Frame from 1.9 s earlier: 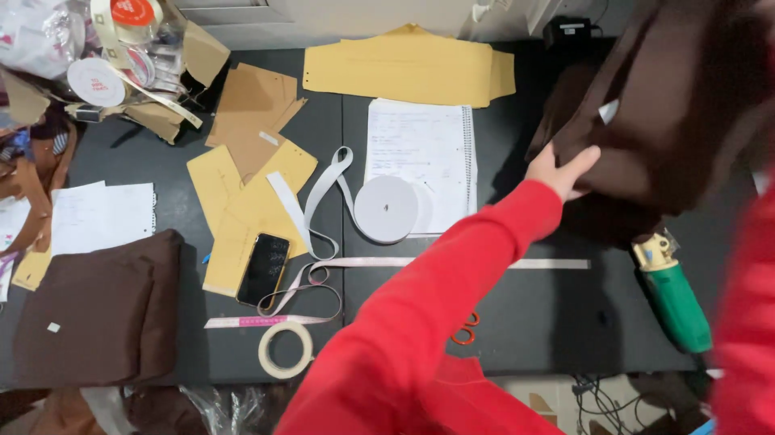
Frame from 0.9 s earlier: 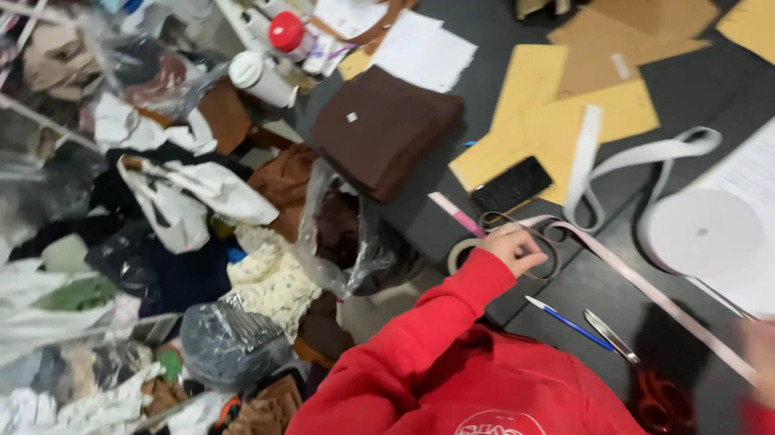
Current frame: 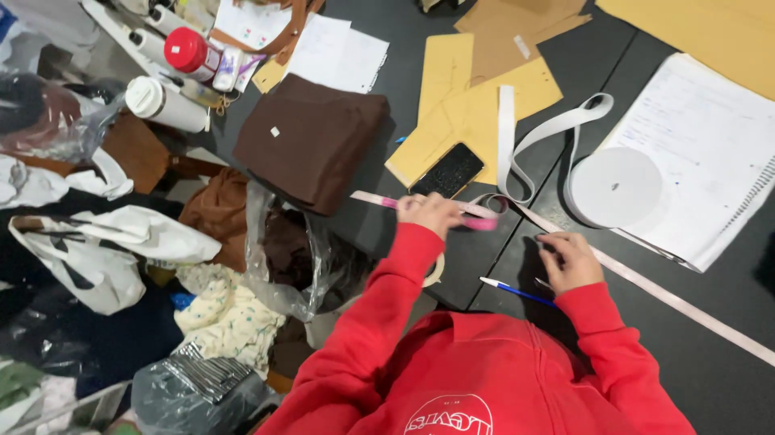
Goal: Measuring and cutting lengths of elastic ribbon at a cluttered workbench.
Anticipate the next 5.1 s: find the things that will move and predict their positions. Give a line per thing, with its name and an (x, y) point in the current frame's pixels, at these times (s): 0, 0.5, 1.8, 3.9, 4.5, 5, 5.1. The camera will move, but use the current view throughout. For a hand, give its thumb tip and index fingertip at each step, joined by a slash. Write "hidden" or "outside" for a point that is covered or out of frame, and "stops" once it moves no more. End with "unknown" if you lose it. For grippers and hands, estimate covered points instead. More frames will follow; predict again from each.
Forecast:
orange-handled scissors: (595, 320) (595, 320) (595, 320) (595, 320) (588, 321) (624, 350) (626, 332)
pink measuring tape: (515, 208) (564, 221) stops
strip of white elastic: hidden hidden (672, 314) (660, 312) (699, 326) stops
left hand: (465, 221)/(456, 217) (509, 157)/(488, 145) (617, 261)/(605, 257) (564, 239)/(563, 237) (596, 249)/(591, 247) (602, 243)/(599, 239) (600, 249)/(589, 239)
right hand: (541, 254)/(538, 241) (545, 249)/(539, 240) outside outside (594, 350)/(606, 330) (617, 375)/(594, 360) (612, 351)/(585, 333)

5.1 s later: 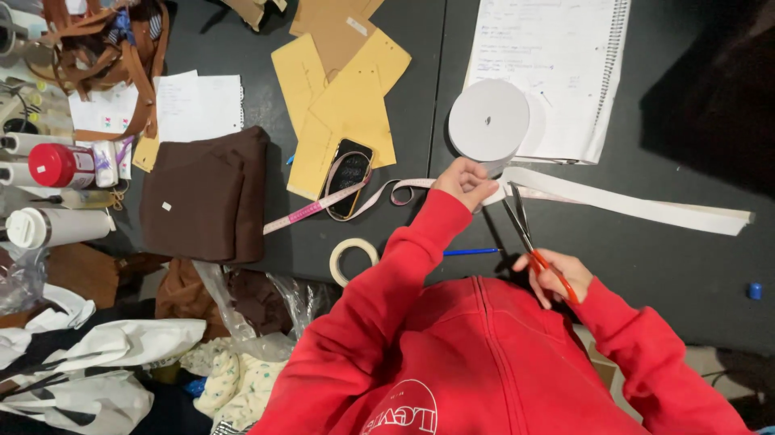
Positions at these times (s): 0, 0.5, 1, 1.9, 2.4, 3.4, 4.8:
orange-handled scissors: (534, 255) (528, 240) (545, 253) (528, 235) stops
folded brown fabric: (191, 203) (191, 203) (189, 205) (357, 231) (344, 214) (367, 228) (747, 46)
strip of white elastic: (624, 203) (628, 203) (579, 191) (517, 126) (472, 80) hidden hidden
left hand: (495, 183)/(484, 177) (493, 191)/(476, 184) (273, 203)/(221, 183) (370, 246)/(351, 222) (316, 187)/(302, 176) (347, 225)/(313, 219) (451, 195)/(443, 186)
right hand: (542, 273)/(521, 264) (517, 271)/(524, 255) (586, 265)/(576, 242) unknown

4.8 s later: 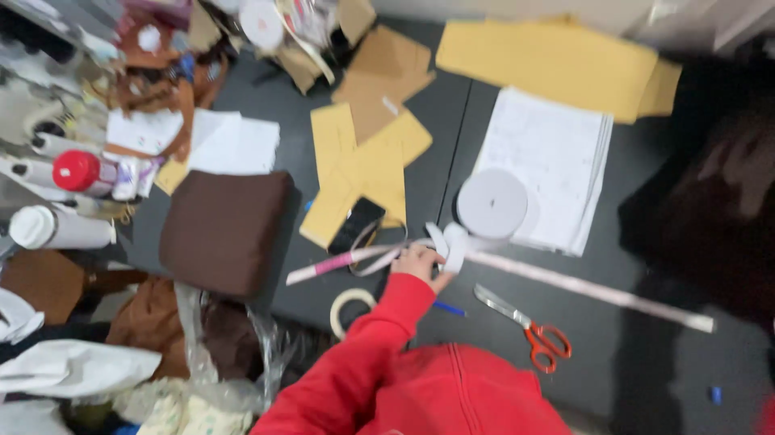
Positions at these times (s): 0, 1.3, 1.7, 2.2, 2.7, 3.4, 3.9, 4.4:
strip of white elastic: hidden (539, 274) (542, 269) (538, 259) (530, 258) (502, 265) (497, 283) (549, 287)
left hand: (446, 276)/(439, 266) (276, 278)/(266, 265) (203, 258)/(180, 261) (175, 248)/(169, 247) (185, 232)/(164, 227) (209, 249)/(207, 234) (485, 303)/(493, 276) (475, 247)/(497, 220)

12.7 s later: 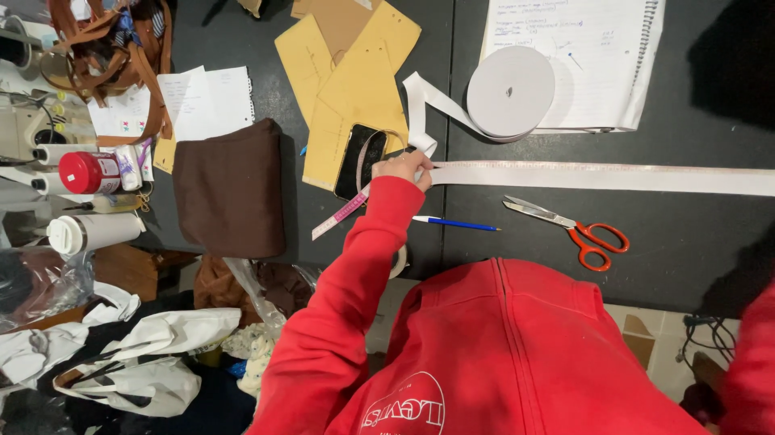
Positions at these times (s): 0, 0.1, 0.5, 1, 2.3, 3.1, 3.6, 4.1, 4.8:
orange-handled scissors: (574, 228) (574, 228) (558, 222) (532, 256) (520, 220) (528, 216) stops
folded brown fabric: (230, 190) (230, 190) (230, 190) (230, 190) (230, 190) (230, 190) (240, 182) (280, 176) (264, 182)
strip of white elastic: (605, 179) (595, 179) (625, 177) (622, 178) (635, 174) hidden hidden (124, 154) hidden
left hand: (425, 172)/(428, 171) (433, 174)/(435, 173) (450, 171)/(454, 167) (458, 157)/(460, 153) (473, 177)/(459, 170) (303, 220)/(297, 212) (198, 211)/(176, 219) (301, 216)/(287, 190) (206, 221)/(197, 223)

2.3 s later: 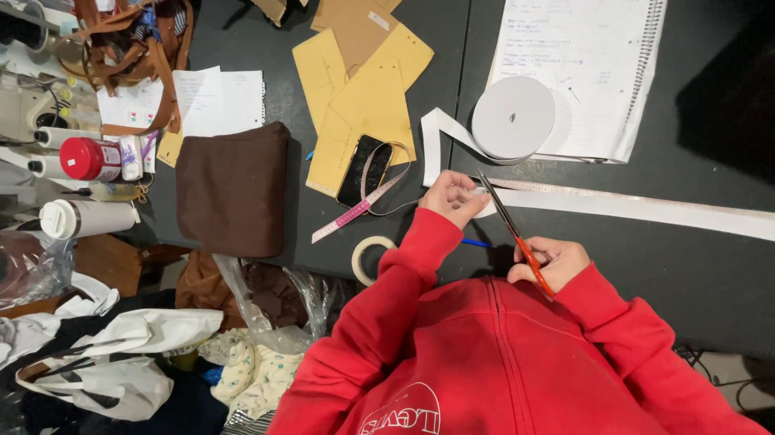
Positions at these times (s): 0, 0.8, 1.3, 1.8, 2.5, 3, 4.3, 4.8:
folded brown fabric: (232, 190) (232, 190) (247, 184) (287, 183) (270, 187) (211, 198) (707, 100) (707, 100)
strip of white elastic: (636, 210) hidden hidden (149, 141) hidden hidden hidden hidden
left hand: (484, 200)/(471, 192) (312, 225)/(308, 217) (204, 207)/(179, 212) (311, 221)/(300, 195) (208, 219)/(197, 220) (160, 230)/(163, 205) (502, 207)/(506, 200) (466, 154)/(446, 151)

